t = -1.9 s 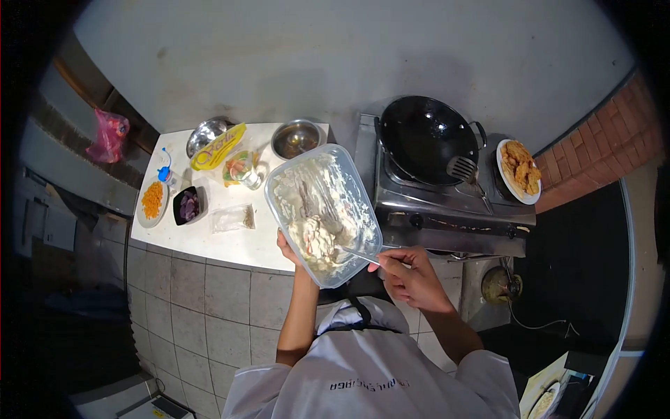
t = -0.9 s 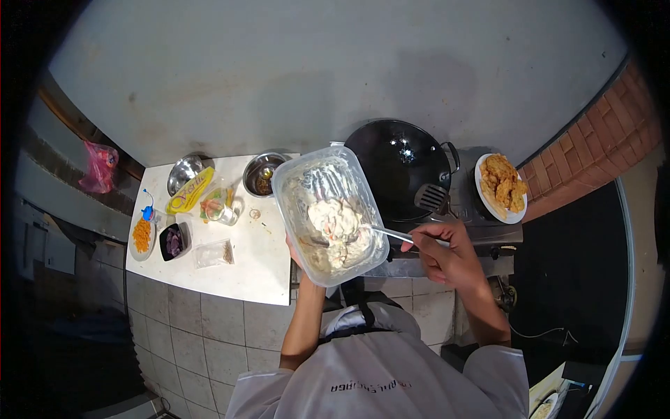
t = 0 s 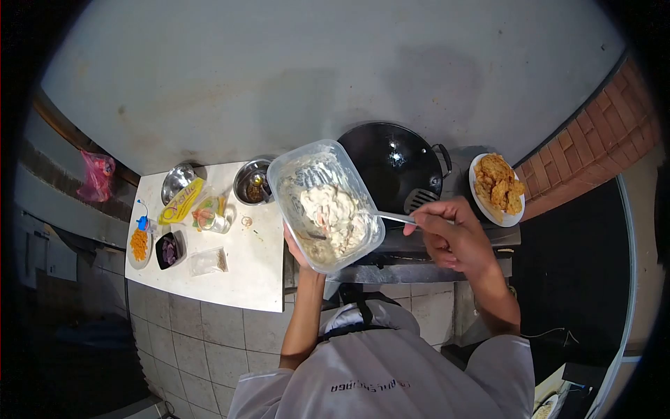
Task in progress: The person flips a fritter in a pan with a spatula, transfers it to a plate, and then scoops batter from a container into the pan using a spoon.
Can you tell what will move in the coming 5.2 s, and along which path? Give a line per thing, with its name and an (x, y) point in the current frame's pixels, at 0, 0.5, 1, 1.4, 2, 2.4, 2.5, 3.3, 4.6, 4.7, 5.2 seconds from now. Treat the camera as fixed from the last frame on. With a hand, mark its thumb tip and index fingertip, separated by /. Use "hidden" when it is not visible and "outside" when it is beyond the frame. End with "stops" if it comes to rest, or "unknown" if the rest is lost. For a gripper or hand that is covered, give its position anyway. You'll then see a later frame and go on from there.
clear plastic batter container: (326, 205) (304, 184) (277, 218) hidden hidden hidden hidden hidden hidden hidden hidden
metal spoon: (381, 215) (427, 143) (419, 154) (414, 149) (419, 148) (425, 146) (425, 145) (415, 163) (424, 164) (425, 165) (432, 147)
left hand: (284, 221)/(307, 197) (266, 205)/(284, 181) (252, 248)/(271, 224) unknown
right hand: (420, 215)/(410, 232) (454, 150)/(449, 160) (434, 158)/(432, 154) (429, 157)/(428, 152) (437, 161)/(433, 154) (439, 149)/(440, 151) (440, 149)/(441, 152) (432, 164)/(433, 164) (441, 163)/(443, 163) (442, 163)/(445, 165) (462, 160)/(463, 175)

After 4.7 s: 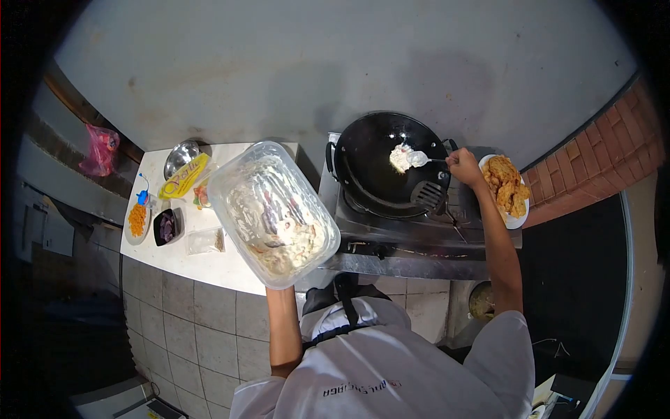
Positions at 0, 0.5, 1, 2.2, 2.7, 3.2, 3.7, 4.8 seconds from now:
clear plastic batter container: hidden hidden hidden hidden hidden hidden (336, 309) (336, 323)
metal spoon: (431, 160) (442, 140) (465, 179) (373, 317) (377, 384) (360, 344) (351, 322) (356, 339)
slotted metal spatula: (439, 204) (439, 204) (439, 204) (439, 204) (439, 204) (439, 204) (368, 319) (416, 309)
right hand: (449, 160)/(452, 162) (472, 155)/(471, 170) (485, 203)/(477, 215) (402, 332)/(403, 335) (390, 392)/(397, 385) (389, 367)/(394, 361) (373, 323)/(374, 323) (418, 331)/(416, 329)

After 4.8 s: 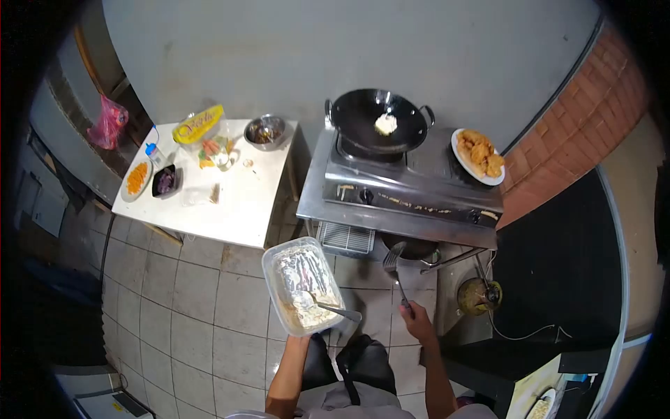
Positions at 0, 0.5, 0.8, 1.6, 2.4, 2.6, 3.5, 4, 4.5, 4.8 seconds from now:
clear plastic batter container: (304, 286) (297, 254) hidden hidden hidden hidden hidden hidden hidden hidden
metal spoon: (326, 307) (318, 284) hidden hidden hidden (350, 157) (362, 129) (378, 124) (370, 114) (360, 126)
slotted metal spatula: (397, 279) (419, 211) (420, 168) (426, 168) (425, 147) stops
left hand: (272, 299)/(292, 276) (257, 257)/(284, 238) unknown
right hand: (400, 308)/(399, 307) (417, 266)/(417, 252) (425, 207)/(431, 196) (444, 184)/(447, 179) (433, 169)/(433, 156) (400, 167)/(398, 158) (387, 133)/(383, 124) (403, 130)/(393, 121) (404, 125)/(394, 116) (404, 144)/(390, 120)

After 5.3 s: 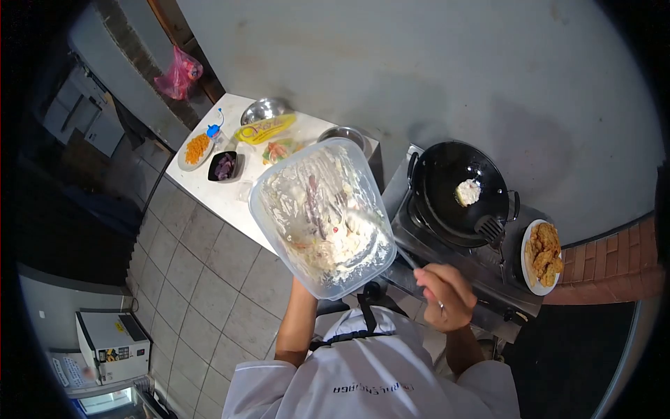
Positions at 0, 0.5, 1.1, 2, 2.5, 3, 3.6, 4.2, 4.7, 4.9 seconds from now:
clear plastic batter container: hidden hidden hidden hidden hidden (320, 173) (344, 196) (377, 203) (384, 218) (388, 223)
metal spoon: (393, 241) (341, 237) (314, 224) (316, 234) (320, 247) (306, 258) (335, 247) (420, 237) (438, 243) (439, 249)
right hand: (418, 286)/(418, 271) (363, 278)/(361, 260) (320, 267)/(318, 250) (328, 289)/(334, 274) (329, 301)/(334, 283) (322, 300)/(318, 283) (374, 274)/(355, 264) (477, 261)/(449, 254) (487, 255)/(462, 255) (484, 257)/(462, 258)

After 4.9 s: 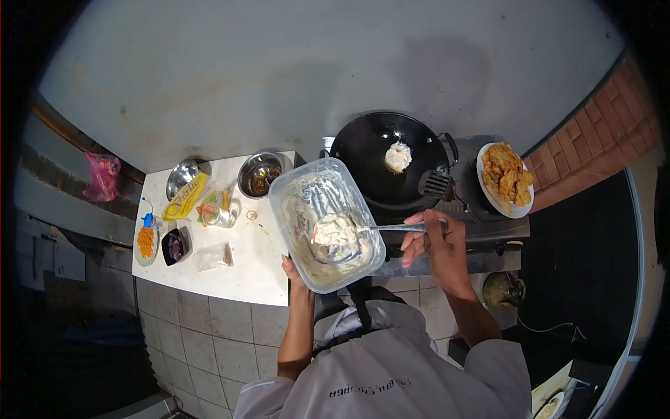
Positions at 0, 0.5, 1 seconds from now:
clear plastic batter container: (327, 225) (330, 191) (322, 184)
metal spoon: (379, 227) (395, 184) (394, 188)
left hand: (284, 257)/(302, 223) (298, 218)/(300, 191) (298, 211)/(295, 188)
right hand: (429, 211)/(409, 223) (451, 171)/(427, 182) (442, 175)/(419, 186)

